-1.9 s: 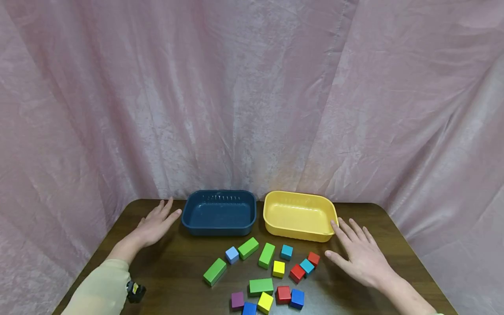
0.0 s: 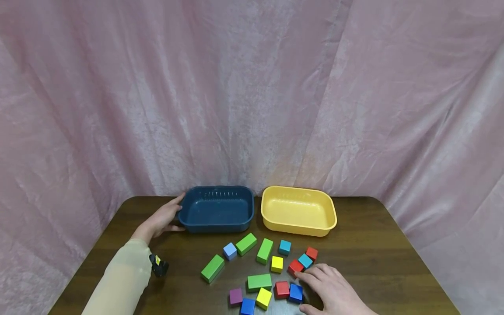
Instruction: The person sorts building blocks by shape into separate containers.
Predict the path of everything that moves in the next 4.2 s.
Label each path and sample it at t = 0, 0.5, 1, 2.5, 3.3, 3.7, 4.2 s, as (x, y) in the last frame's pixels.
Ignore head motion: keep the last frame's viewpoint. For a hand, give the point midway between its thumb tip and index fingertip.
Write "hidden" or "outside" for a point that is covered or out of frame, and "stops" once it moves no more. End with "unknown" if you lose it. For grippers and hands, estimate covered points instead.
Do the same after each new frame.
dark blue cube: (295, 292) (295, 292) (296, 293) (296, 291) (287, 230) (274, 211) (261, 200)
right hand: (294, 289) (291, 293) (292, 294) (295, 294) (287, 233) (275, 213) (260, 201)

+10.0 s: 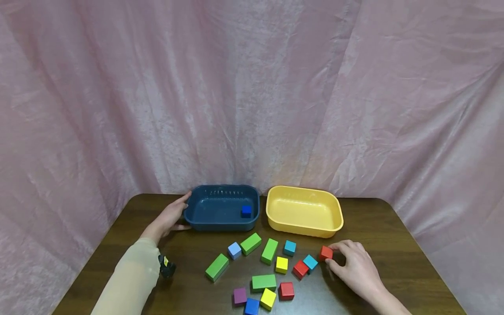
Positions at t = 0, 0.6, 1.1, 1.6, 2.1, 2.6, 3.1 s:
orange-red cube: (326, 253) (326, 239) (308, 219) (288, 206) (273, 202) (265, 202) (258, 202)
right hand: (324, 253) (324, 240) (307, 221) (287, 208) (272, 203) (265, 201) (258, 202)

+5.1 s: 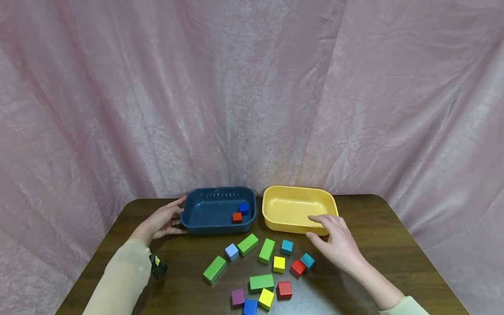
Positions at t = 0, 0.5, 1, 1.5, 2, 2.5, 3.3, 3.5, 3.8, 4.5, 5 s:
teal cube: (307, 261) (307, 261) (307, 261) (307, 261) (307, 261) (307, 261) (307, 260) (308, 260) (308, 260) (309, 257) (310, 248)
right hand: (305, 225) (316, 245) (309, 254) (311, 255) (309, 256) (306, 260) (305, 264) (307, 263) (307, 263) (309, 261) (309, 252)

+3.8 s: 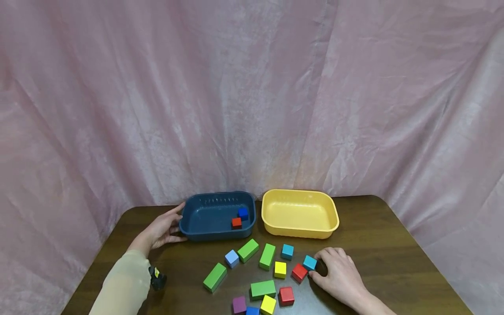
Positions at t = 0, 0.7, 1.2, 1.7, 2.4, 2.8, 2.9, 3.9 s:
teal cube: (310, 263) (311, 261) (312, 251) (301, 235) (278, 212) (268, 204) (264, 201) (241, 201)
right hand: (309, 267) (311, 264) (311, 256) (301, 238) (279, 214) (269, 205) (265, 202) (242, 202)

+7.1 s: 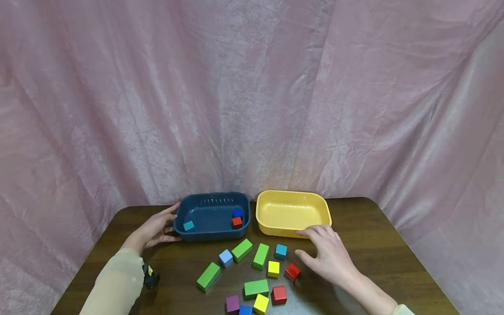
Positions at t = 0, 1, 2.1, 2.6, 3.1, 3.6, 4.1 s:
red cube: (292, 272) (292, 272) (292, 271) (293, 270) (295, 264) (296, 254) (294, 240)
right hand: (294, 243) (291, 268) (291, 275) (292, 272) (294, 266) (295, 255) (294, 242)

